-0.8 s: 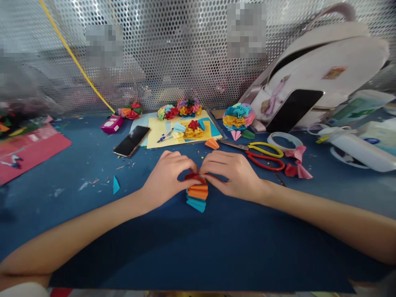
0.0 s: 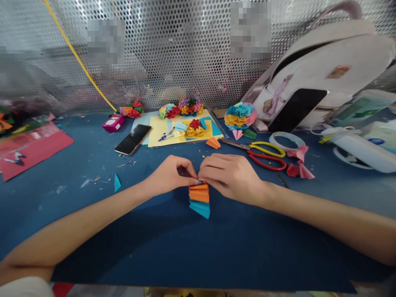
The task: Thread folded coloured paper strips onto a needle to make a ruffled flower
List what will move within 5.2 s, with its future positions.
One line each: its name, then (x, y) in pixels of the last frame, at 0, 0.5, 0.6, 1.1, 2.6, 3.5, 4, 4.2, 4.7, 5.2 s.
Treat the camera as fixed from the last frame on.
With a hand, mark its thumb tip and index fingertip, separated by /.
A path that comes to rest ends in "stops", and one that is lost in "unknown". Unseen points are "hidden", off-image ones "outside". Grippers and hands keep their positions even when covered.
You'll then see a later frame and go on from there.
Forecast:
orange, red and blue ruffled paper flower: (199, 198) (198, 195) (200, 194) (198, 201) (201, 180) (201, 179) (200, 179) (200, 179) (202, 179) (197, 180)
thin metal needle: hidden hidden hidden hidden (216, 190) (228, 193) stops
left hand: (199, 181)/(195, 182) (194, 178)/(196, 181) (196, 178)/(197, 180) (196, 183)/(199, 184) (191, 172)/(192, 172) (190, 170)/(191, 169) (188, 168)/(197, 159) stops
right hand: (203, 173)/(202, 180) (200, 176)/(202, 176) (201, 174)/(202, 176) (205, 181)/(206, 182) (214, 178)/(222, 181) (214, 174)/(218, 178) stops

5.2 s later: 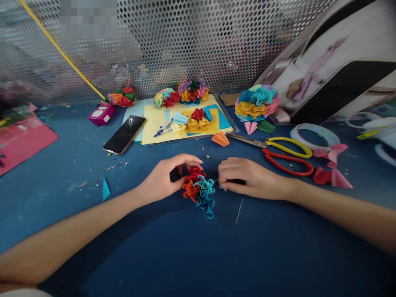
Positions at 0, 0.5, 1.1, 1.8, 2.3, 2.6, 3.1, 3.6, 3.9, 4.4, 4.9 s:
orange, red and blue ruffled paper flower: (199, 190) (205, 199) (205, 200) (204, 195) stops
left hand: (186, 176)/(201, 164) (193, 177)/(198, 177) (194, 176)/(198, 178) (182, 170)/(196, 166) (184, 166)/(195, 167) (183, 167)/(195, 167) (184, 167)/(195, 167) (184, 167)/(195, 167) (184, 167)/(195, 167) (179, 162)/(189, 161) (187, 166)/(193, 167)
right hand: (220, 186)/(225, 191) (220, 186)/(226, 191) (219, 186)/(226, 191) (219, 186)/(227, 191) (219, 186)/(227, 191) (220, 186)/(227, 191) (219, 186)/(227, 191) (219, 186)/(226, 191) (220, 186)/(226, 192) (220, 186)/(226, 191) (225, 192)/(218, 187)

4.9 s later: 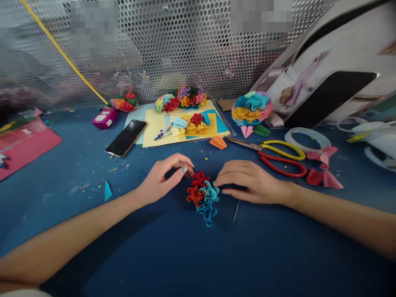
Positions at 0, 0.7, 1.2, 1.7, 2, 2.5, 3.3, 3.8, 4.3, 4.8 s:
orange, red and blue ruffled paper flower: (203, 196) (206, 196) (196, 182) (191, 179) (191, 178) (191, 178) (194, 184) (191, 191) (185, 201) (177, 208)
yellow folded paper petal: (192, 129) (192, 129) (192, 129) (192, 129) (192, 129) (190, 131) (213, 153) (226, 177) (213, 213) (198, 218)
left hand: (186, 168)/(192, 168) (197, 201)/(210, 174) (186, 175)/(197, 171) (183, 177)/(193, 169) (181, 178)/(192, 170) (178, 178)/(193, 170) (185, 178)/(193, 175) (187, 181)/(194, 180) (171, 197)/(188, 197) (163, 191)/(166, 199)
right hand: (222, 192)/(215, 187) (222, 193)/(219, 188) (220, 193)/(217, 190) (212, 157)/(207, 157) (196, 125)/(194, 123) (190, 126)/(189, 123) (218, 149)/(213, 145) (230, 171)/(222, 167) (212, 204)/(207, 198) (199, 208)/(195, 207)

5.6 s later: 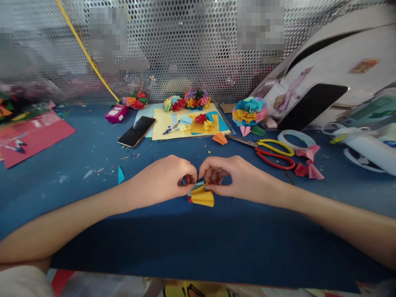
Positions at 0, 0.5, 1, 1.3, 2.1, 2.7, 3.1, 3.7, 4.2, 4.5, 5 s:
left hand: (187, 185)/(192, 188) (195, 187)/(194, 189) (192, 189)/(191, 192) (191, 187)/(193, 192) (192, 182)/(199, 186) (195, 182)/(203, 188) (193, 176)/(201, 179) (193, 187)/(199, 183) (197, 185)/(199, 182) (196, 181)/(201, 182) (202, 184)/(201, 185)
right hand: (206, 189)/(202, 182) (204, 185)/(204, 188) (200, 190)/(205, 186) (201, 183)/(206, 186) (202, 183)/(206, 183) (201, 181)/(208, 184) (202, 182)/(207, 183) stops

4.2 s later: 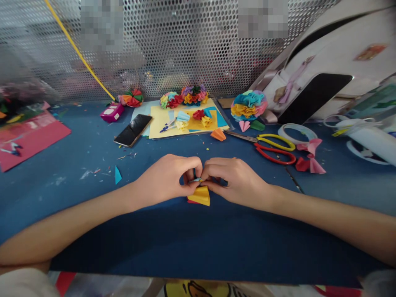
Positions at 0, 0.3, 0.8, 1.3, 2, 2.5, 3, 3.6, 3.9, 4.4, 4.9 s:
left hand: (194, 184)/(196, 182) (193, 180)/(198, 181) (199, 183)/(198, 184) (194, 178)/(199, 176) (198, 179)/(199, 174) (200, 182)/(199, 178) (198, 186)/(199, 183) (191, 183)/(203, 177) (192, 183)/(200, 173) (193, 182)/(202, 167) (192, 183)/(205, 163)
right hand: (203, 179)/(204, 184) (203, 180)/(205, 183) (202, 179)/(206, 184) (204, 179)/(207, 184) (206, 178)/(208, 185) (206, 179)/(211, 186) (205, 181)/(208, 185) (211, 179)/(210, 178) (208, 179)/(206, 179) (208, 179)/(209, 183) (212, 180)/(210, 184)

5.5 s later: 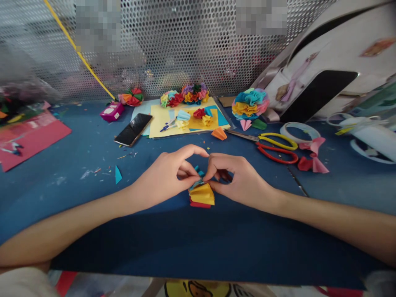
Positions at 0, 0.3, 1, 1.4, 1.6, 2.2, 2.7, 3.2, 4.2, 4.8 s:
orange, red and blue ruffled paper flower: (199, 187) (199, 187) (200, 188) (200, 189) (200, 188) (203, 194) (202, 195) (201, 195) stops
yellow folded paper petal: (203, 195) (203, 194) (205, 200) (201, 196) (202, 194) (205, 198) (204, 197) (202, 198) (198, 197) (197, 202)
thin metal needle: hidden hidden hidden (235, 194) (235, 194) (237, 185) (225, 190) (222, 187) hidden hidden
left hand: (197, 179)/(207, 159) (197, 180)/(204, 165) (199, 189)/(210, 173) (194, 183)/(208, 171) (193, 182)/(206, 173) (196, 185)/(203, 188) (193, 183)/(203, 186) (196, 184)/(203, 189) (201, 183)/(201, 187) (202, 190)/(200, 176)
right hand: (212, 179)/(211, 183) (210, 179)/(211, 183) (206, 182)/(210, 176) (208, 176)/(211, 174) (235, 178)/(229, 178) (248, 177)/(247, 181) (236, 179)/(231, 182) (235, 179)/(231, 182) (222, 177)/(217, 180) (218, 181)/(215, 184)

